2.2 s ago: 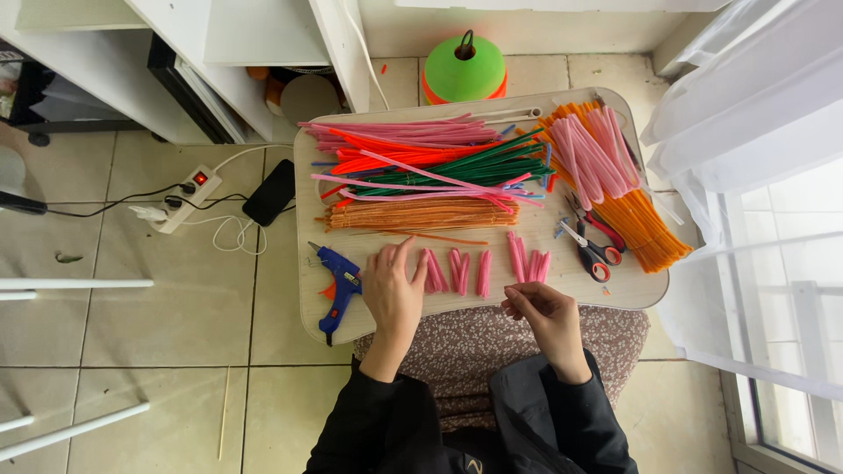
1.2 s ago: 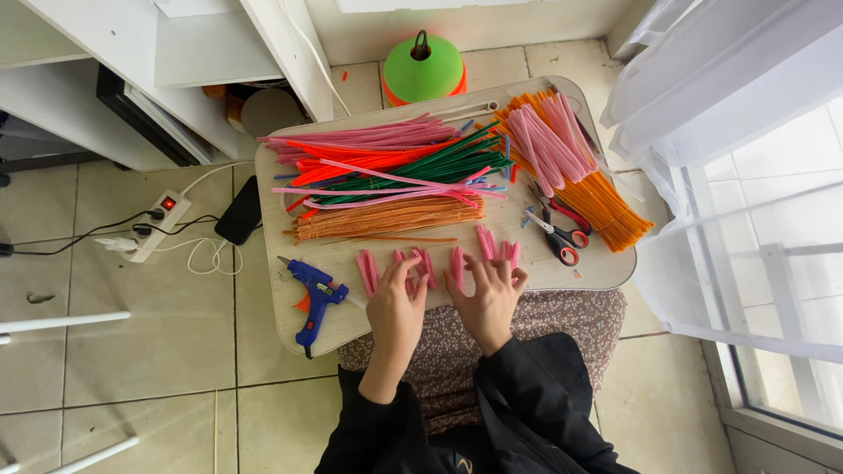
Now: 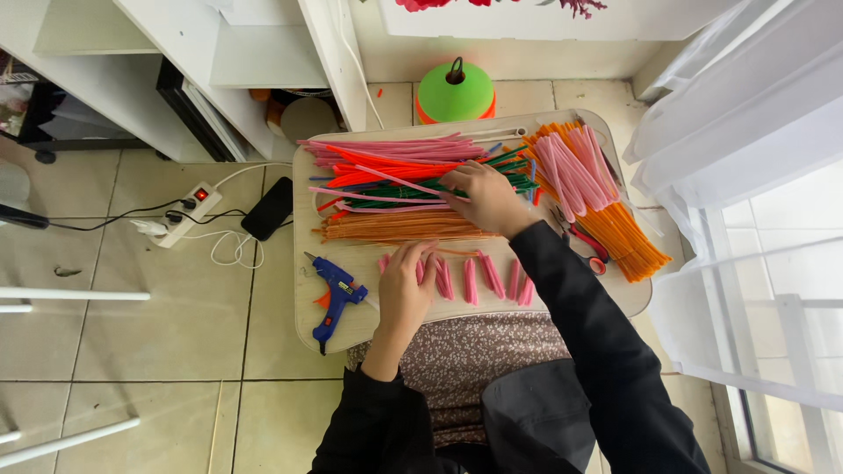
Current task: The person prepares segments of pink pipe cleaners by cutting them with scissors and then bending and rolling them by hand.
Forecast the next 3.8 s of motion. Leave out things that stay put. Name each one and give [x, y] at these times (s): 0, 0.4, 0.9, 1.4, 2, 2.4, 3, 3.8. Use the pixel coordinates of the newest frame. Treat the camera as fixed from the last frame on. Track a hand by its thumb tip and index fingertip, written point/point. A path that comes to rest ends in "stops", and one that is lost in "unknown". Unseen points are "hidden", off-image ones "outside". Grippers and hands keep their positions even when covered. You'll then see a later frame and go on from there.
pink pipe cleaner: [421, 188] [411, 146] [467, 265] [507, 296] [498, 298] [495, 288] [499, 273] [510, 250]
left hand: [432, 259]/[436, 244] [419, 226]/[390, 192] [380, 212]/[409, 204] [487, 232]/[511, 215] [501, 238]/[530, 234] [520, 222]/[539, 225] [523, 215]/[511, 241] [526, 203]/[542, 220]
right hand: [446, 200]/[446, 188] [416, 162]/[412, 153] [544, 275]/[532, 269] [526, 236]/[527, 233] [490, 261]/[493, 254] [513, 247]/[489, 252] [512, 230]/[505, 243] [586, 284]/[598, 274]

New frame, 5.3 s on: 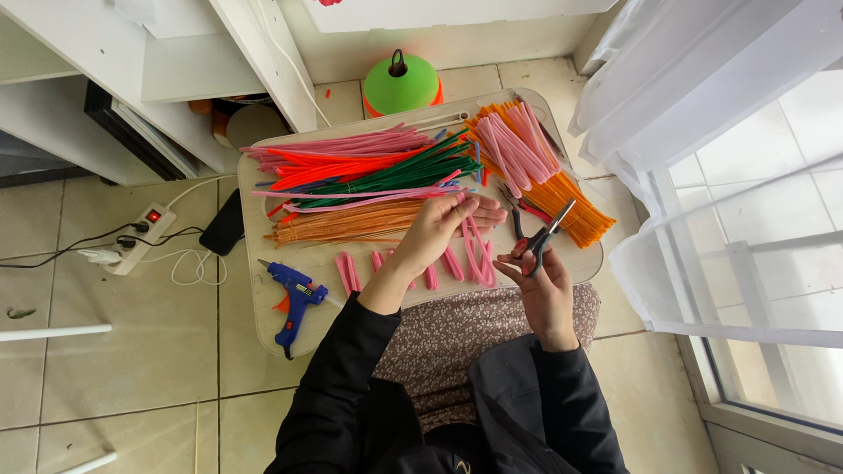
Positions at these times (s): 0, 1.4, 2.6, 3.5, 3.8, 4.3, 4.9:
pink pipe cleaner: [477, 250] [457, 233] [522, 293] [468, 287] [460, 314] [461, 310] [460, 293]
pink pipe cleaner segment: hidden hidden hidden [471, 292] [462, 321] [465, 330] [460, 320]
black and red scissors: [537, 244] [525, 283] [524, 271] [523, 221] stops
left hand: [477, 200]/[499, 201] [435, 193]/[457, 180] [538, 353]/[566, 364] [430, 246]/[443, 230] [445, 262]/[464, 250] [454, 269]/[465, 252] [467, 270]/[478, 257]
right hand: [528, 253]/[525, 248] [503, 300]/[507, 272] [491, 288]/[518, 297] [502, 269]/[501, 247] [491, 330]/[465, 339] [488, 323]/[472, 318] [467, 287]/[466, 284]

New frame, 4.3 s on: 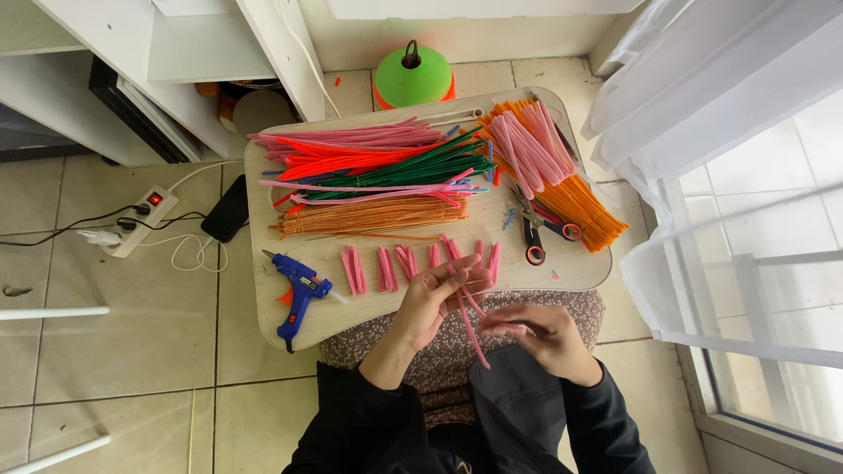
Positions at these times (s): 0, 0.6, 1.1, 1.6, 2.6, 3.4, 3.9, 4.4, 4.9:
pink pipe cleaner: [470, 316] [470, 298] [471, 302] [470, 295] [475, 295] [476, 304] stops
left hand: [465, 273]/[476, 256] [479, 276]/[490, 263] [478, 274]/[494, 266] [470, 272]/[485, 261] [465, 297]/[466, 293] [455, 297]/[462, 302] [458, 304]/[463, 307] [466, 310]/[467, 306] [466, 311]/[469, 303]
right hand: [498, 331]/[483, 326] [477, 293]/[478, 290] [478, 293]/[475, 295] [469, 294]/[472, 280] [480, 310]/[479, 300] [485, 317]/[480, 304] [478, 316]/[474, 298] stops

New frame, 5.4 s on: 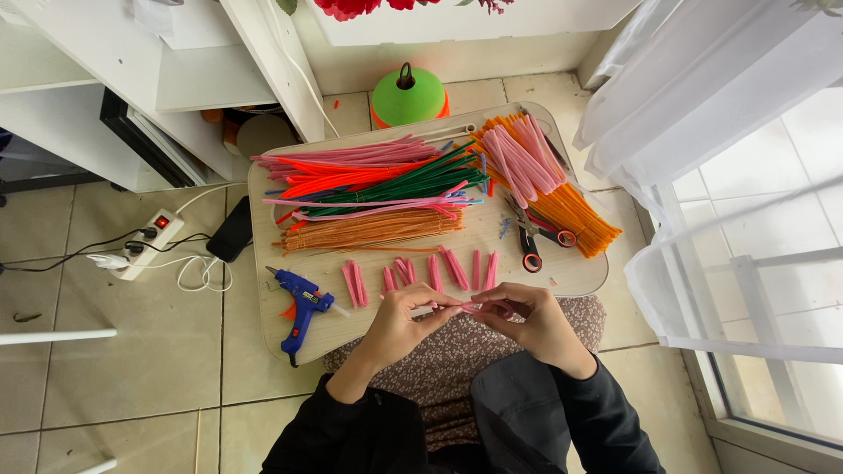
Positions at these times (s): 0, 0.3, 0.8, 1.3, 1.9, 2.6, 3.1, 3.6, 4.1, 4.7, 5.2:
pink pipe cleaner: [470, 307] [465, 303] [459, 299] [462, 304] [533, 240] [518, 269] stops
pink pipe cleaner segment: hidden hidden hidden hidden hidden [455, 309] [465, 302] [457, 308] [460, 300] [464, 303] [470, 297]
left hand: [461, 314]/[463, 306] [452, 309]/[454, 301] [443, 307]/[447, 301] [439, 311]/[444, 306] [410, 266]/[434, 257] [424, 262]/[429, 246] [450, 282]/[467, 256] [458, 281]/[476, 259] [457, 280]/[468, 250] [463, 282]/[478, 264] [461, 283]/[473, 264]
right hand: [476, 322]/[470, 303] [473, 313]/[465, 298] [474, 305]/[473, 308] [486, 313]/[482, 309] [541, 263]/[542, 257] [480, 333]/[481, 312] [484, 288]/[479, 277] [460, 302]/[460, 290] [464, 301]/[465, 290] [464, 304]/[462, 295] [460, 306]/[467, 289]

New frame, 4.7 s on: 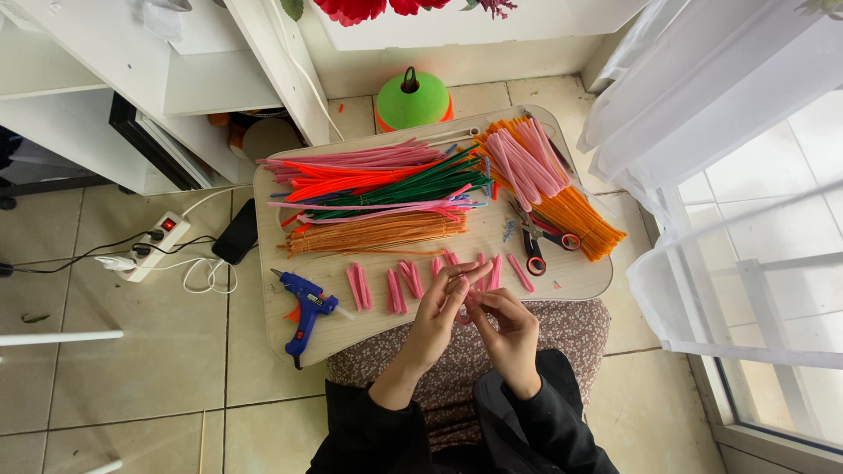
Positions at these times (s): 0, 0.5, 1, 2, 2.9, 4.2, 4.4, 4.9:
pink pipe cleaner segment: [468, 305] [474, 299] [474, 292] [468, 302] [468, 308] [478, 317] [481, 327] [532, 274]
left hand: [467, 285]/[482, 267] [465, 285]/[477, 267] [467, 291]/[468, 284] [469, 302]/[461, 289] [465, 308]/[444, 301] [456, 316]/[423, 311] [462, 330]/[431, 328] [453, 318]/[445, 313]
right hand: [468, 306]/[466, 297] [464, 309]/[471, 292] [478, 294]/[479, 292] [464, 312]/[462, 299] [470, 314]/[468, 308] [498, 327]/[496, 310] [498, 332]/[493, 328] [541, 291]/[540, 285]

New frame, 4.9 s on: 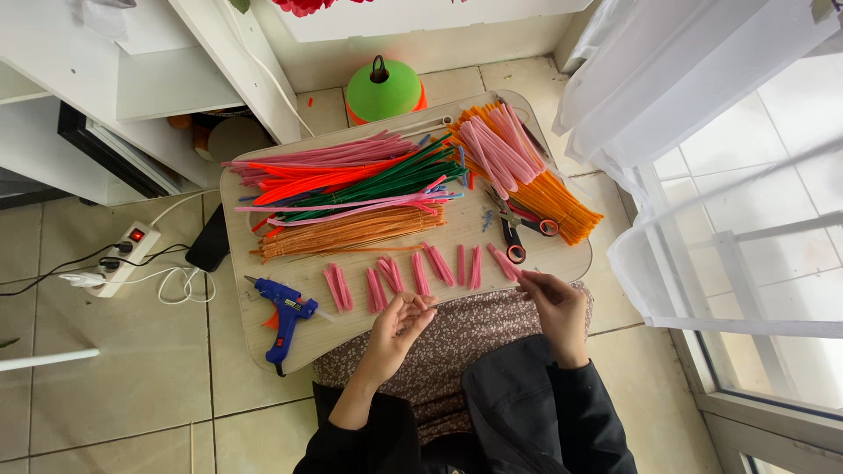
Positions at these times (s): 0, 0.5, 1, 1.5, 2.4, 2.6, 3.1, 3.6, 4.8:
pink pipe cleaner: hidden hidden hidden hidden [357, 258] [388, 277] [429, 327] [432, 333] [444, 338]
left hand: [432, 315]/[424, 310] [432, 325]/[437, 327] [339, 313]/[353, 306] [307, 347]/[321, 343] [333, 247]/[338, 224] [339, 255]/[333, 235] [405, 269]/[424, 249] [419, 270]/[441, 254] [457, 282]/[474, 293]
right hand: [520, 281]/[519, 275] [528, 271]/[525, 267] [415, 226]/[408, 220] [356, 145]/[360, 150] [425, 284]/[419, 283] [471, 294]/[464, 285] [423, 284]/[428, 272] [420, 289]/[423, 281] [467, 278]/[461, 268]

